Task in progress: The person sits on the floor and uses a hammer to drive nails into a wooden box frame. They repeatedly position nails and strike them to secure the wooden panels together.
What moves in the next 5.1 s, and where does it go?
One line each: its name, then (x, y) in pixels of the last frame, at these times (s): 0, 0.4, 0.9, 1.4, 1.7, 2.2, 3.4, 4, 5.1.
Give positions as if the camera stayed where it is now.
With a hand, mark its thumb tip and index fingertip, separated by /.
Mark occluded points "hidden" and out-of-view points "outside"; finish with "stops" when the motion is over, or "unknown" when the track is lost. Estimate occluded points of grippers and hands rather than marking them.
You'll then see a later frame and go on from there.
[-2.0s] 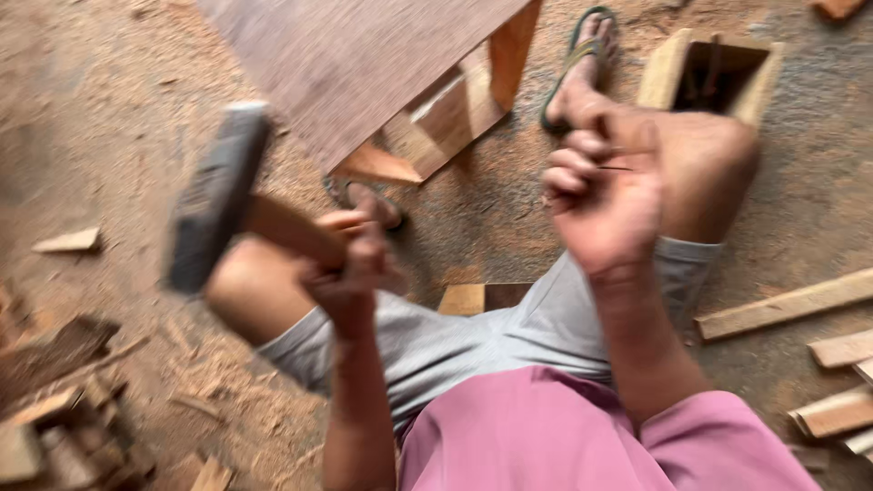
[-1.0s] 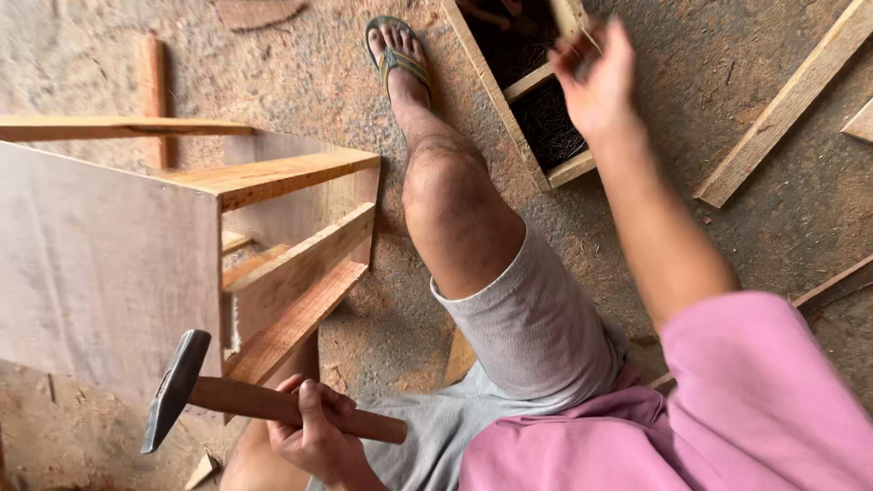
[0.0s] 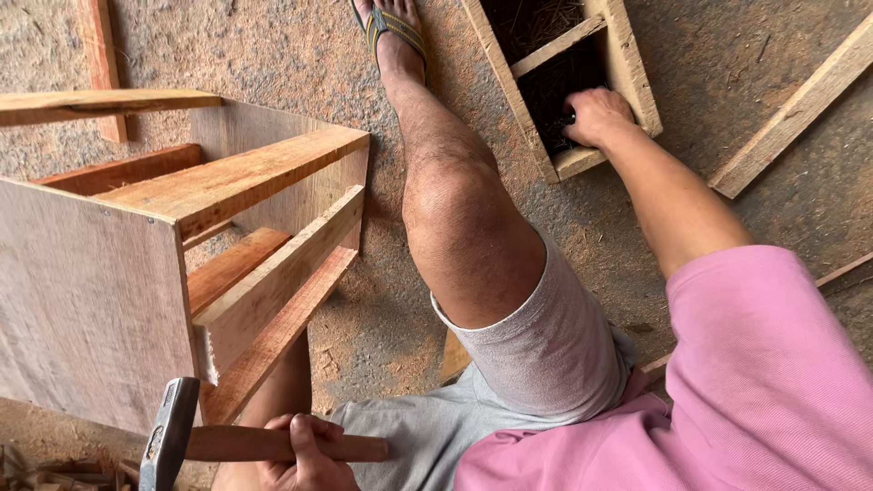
hammer with wooden handle: (232, 443) (222, 449) (217, 455) (217, 475) (217, 480) (357, 411) (273, 461) (245, 483) (264, 447)
bunch of nails: hidden (563, 106) (579, 105) (584, 84) (607, 113) hidden (434, 374) (409, 380) (213, 410)
single steel nail: hidden hidden hidden hidden hidden hidden (346, 449) (316, 455) (192, 411)
left hand: (298, 422)/(296, 418) (284, 426)/(283, 421) (284, 427)/(286, 427) (284, 441)/(279, 439) (292, 430)/(285, 427) (391, 439)/(365, 423) (334, 463)/(338, 461) (303, 471)/(312, 466) (305, 446)/(310, 441)
right hand: (566, 137)/(570, 106) (564, 119)/(565, 102) (576, 88)/(559, 77) (587, 56)/(571, 51) (599, 82)/(592, 83) (401, 378)/(376, 369) (425, 339)/(415, 352) (393, 351)/(386, 359) (204, 411)/(194, 406)

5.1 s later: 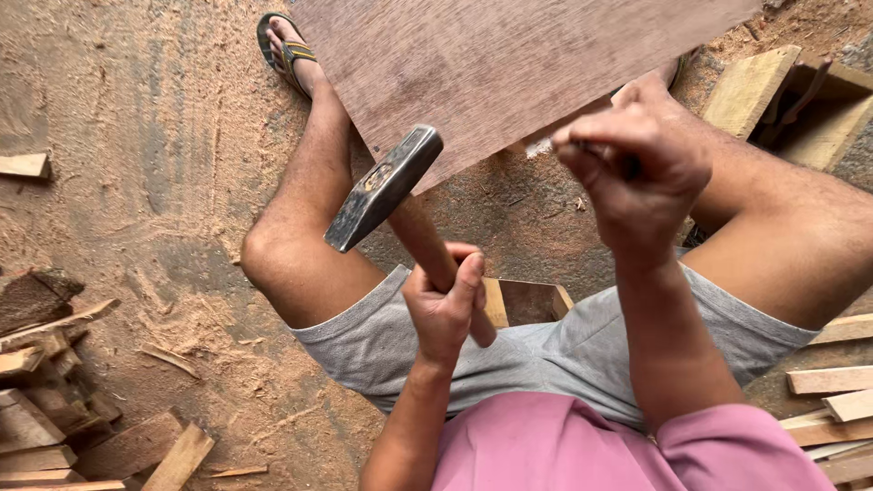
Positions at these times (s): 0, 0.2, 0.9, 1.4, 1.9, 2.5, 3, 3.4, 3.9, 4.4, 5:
hammer with wooden handle: (412, 229) (401, 232) (426, 227) (497, 202) (495, 245) (416, 109) (404, 81) (409, 81) (405, 92) (359, 90) (282, 174)
bunch of nails: (628, 164) (620, 134) (612, 129) hidden hidden hidden hidden hidden hidden hidden hidden
single steel nail: (578, 145) (572, 114) (566, 104) (552, 111) (540, 117) (507, 123) stops
wooden slat with glued end: (548, 142) (548, 142) (548, 142) (548, 142) (548, 142) (548, 142) (546, 132) hidden hidden hidden (500, 140)
left hand: (478, 259)/(478, 259) (465, 265)/(463, 264) (462, 267)/(452, 254) (474, 258)/(444, 207) (468, 250)/(447, 201) (424, 194)/(382, 129) (394, 149)/(369, 101) (397, 141)/(371, 96) (427, 175)/(412, 125) (402, 170)/(374, 119) (362, 229)/(411, 165)
right hand: (556, 154)/(573, 141) (549, 113)/(566, 106) (550, 98)/(566, 96) (553, 104)/(558, 105) (544, 107)/(552, 106) (626, 126)/(628, 74) (592, 110)/(576, 73) (585, 96)/(577, 60) (572, 96)/(567, 76) (546, 130)/(552, 123) (544, 127)/(552, 121)

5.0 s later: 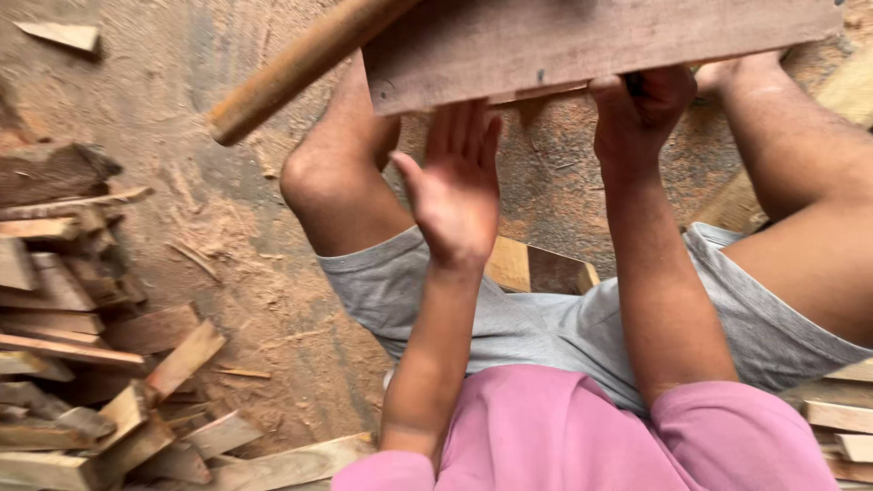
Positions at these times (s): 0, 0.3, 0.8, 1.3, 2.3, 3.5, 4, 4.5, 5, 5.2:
bunch of nails: hidden hidden hidden hidden (682, 105) (680, 108) (681, 108) (682, 110) (657, 86) (647, 77)
wooden slat with glued end: (546, 93) (543, 90) (544, 92) (557, 94) (564, 78) (580, 70) (580, 71) (581, 74) (582, 69) (574, 75)
left hand: (380, 160)/(445, 99) (342, 172)/(408, 78) (493, 135)/(501, 120) (532, 95)/(529, 85) (540, 82)/(537, 89) (553, 83)/(545, 82) (552, 85)/(544, 85) stops
right hand: (601, 83)/(610, 80) (604, 81)/(608, 61) (603, 86)/(607, 67) (705, 64)/(690, 45) (697, 85)/(748, 2) (704, 86)/(758, 5) (703, 86)/(756, 4) (703, 89)/(755, 11) (664, 70)/(666, 39) (621, 83)/(621, 53)

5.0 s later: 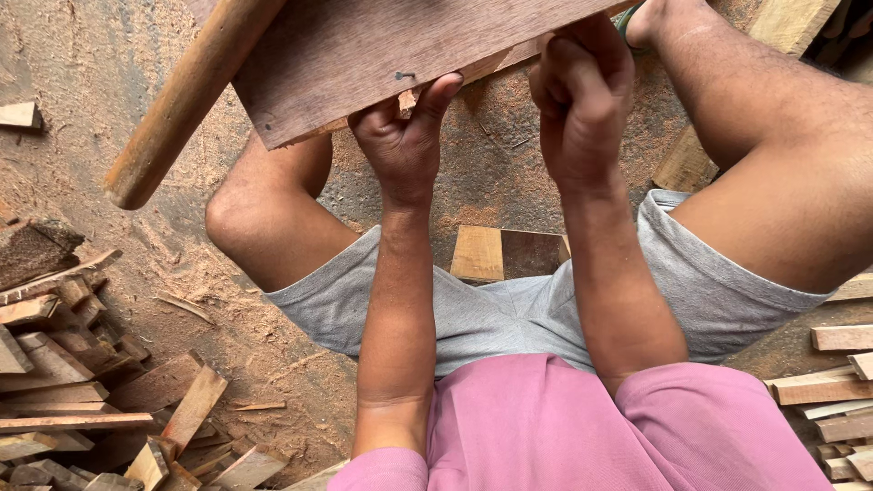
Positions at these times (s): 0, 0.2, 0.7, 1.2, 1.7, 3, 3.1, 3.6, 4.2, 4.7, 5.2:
bunch of nails: (553, 73) (543, 64) (532, 47) (529, 33) hidden hidden hidden hidden hidden hidden (577, 93)
wooden slat with glued end: (477, 68) (469, 77) (438, 86) (441, 78) (436, 77) (438, 75) (438, 74) (439, 73) (448, 67) (456, 76) (454, 73)
left hand: (452, 89)/(446, 94) (448, 95)/(447, 94) (321, 167)/(347, 98) (243, 193)/(277, 92) (234, 218)/(269, 94) (236, 204)/(268, 95) (244, 202)/(278, 98) (228, 203)/(264, 88) (413, 107)/(421, 86) (420, 93)/(422, 86) (415, 91)/(416, 87)
right hand: (558, 55)/(552, 24) (516, 77)/(514, 45) (488, 56)/(502, 25) (483, 42)/(497, 32) (488, 47)/(504, 28) (483, 37)/(512, 48) (482, 37)/(514, 51) (480, 29)/(509, 52) (486, 34)/(503, 36) (569, 30)/outside (583, 60)/outside

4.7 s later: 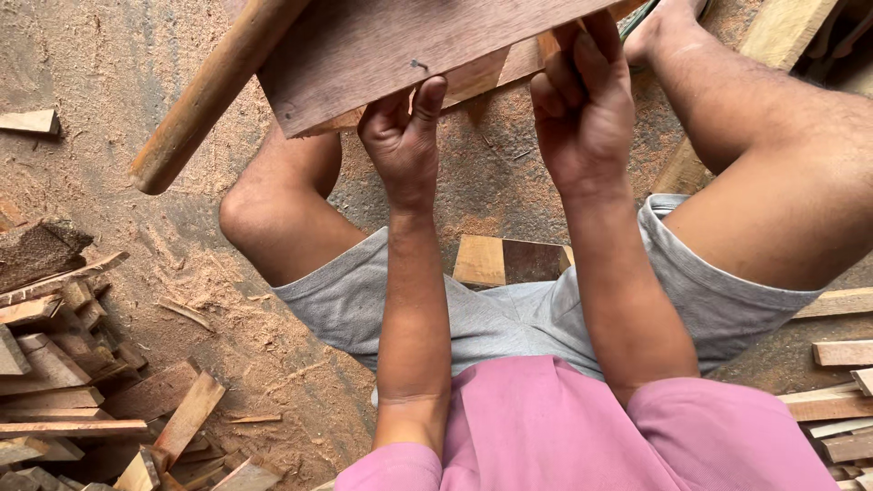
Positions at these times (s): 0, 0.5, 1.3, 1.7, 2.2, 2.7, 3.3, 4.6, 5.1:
bunch of nails: hidden (587, 95) (554, 71) (538, 60) (547, 63) (557, 52) hidden (593, 95) (589, 99)
wooden slat with glued end: (471, 78) (469, 76) (465, 77) (459, 84) (447, 91) (453, 82) (487, 73) (471, 77) (474, 78)
left hand: (435, 92)/(437, 87) (430, 91)/(431, 88) (428, 95)/(428, 89) (436, 104)/(435, 95) (286, 171)/(326, 78) (276, 181)/(325, 94) (443, 98)/(443, 92) (429, 100)/(427, 93) (432, 98)/(433, 101)
right hand: (580, 36)/outside (594, 63)/outside (547, 52)/(547, 48) (486, 77)/(500, 47) (494, 75)/(509, 57) (498, 62)/(520, 54) (564, 35)/(563, 25) (603, 68)/(627, 5) (598, 68)/(621, 8)

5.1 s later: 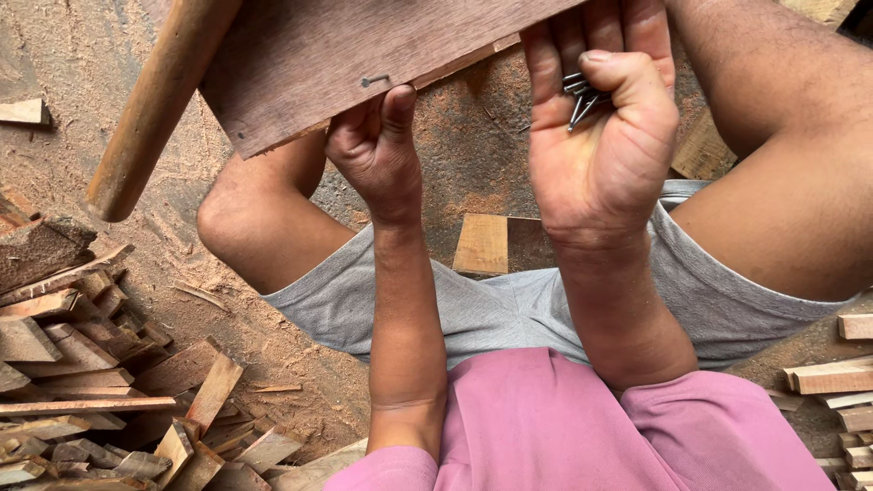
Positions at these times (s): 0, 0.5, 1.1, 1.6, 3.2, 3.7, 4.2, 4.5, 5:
bunch of nails: (584, 95) (582, 90) (535, 52) (531, 47) hidden hidden (536, 45) (538, 81) (560, 89)
wooden slat with glued end: (450, 68) (450, 70) (440, 77) (420, 87) hidden hidden (442, 70) (423, 57) (419, 65)
left hand: (403, 97)/(406, 98) (404, 98)/(404, 93) (412, 114)/(416, 109) (206, 233)/(249, 106) (220, 218)/(259, 105) (269, 182)/(298, 130) (406, 96)/(413, 79) (391, 89)/(397, 75) (376, 89)/(386, 100)
right hand: (595, 56)/outside (590, 55)/outside (478, 74)/(495, 47) (476, 68)/(493, 53) unknown

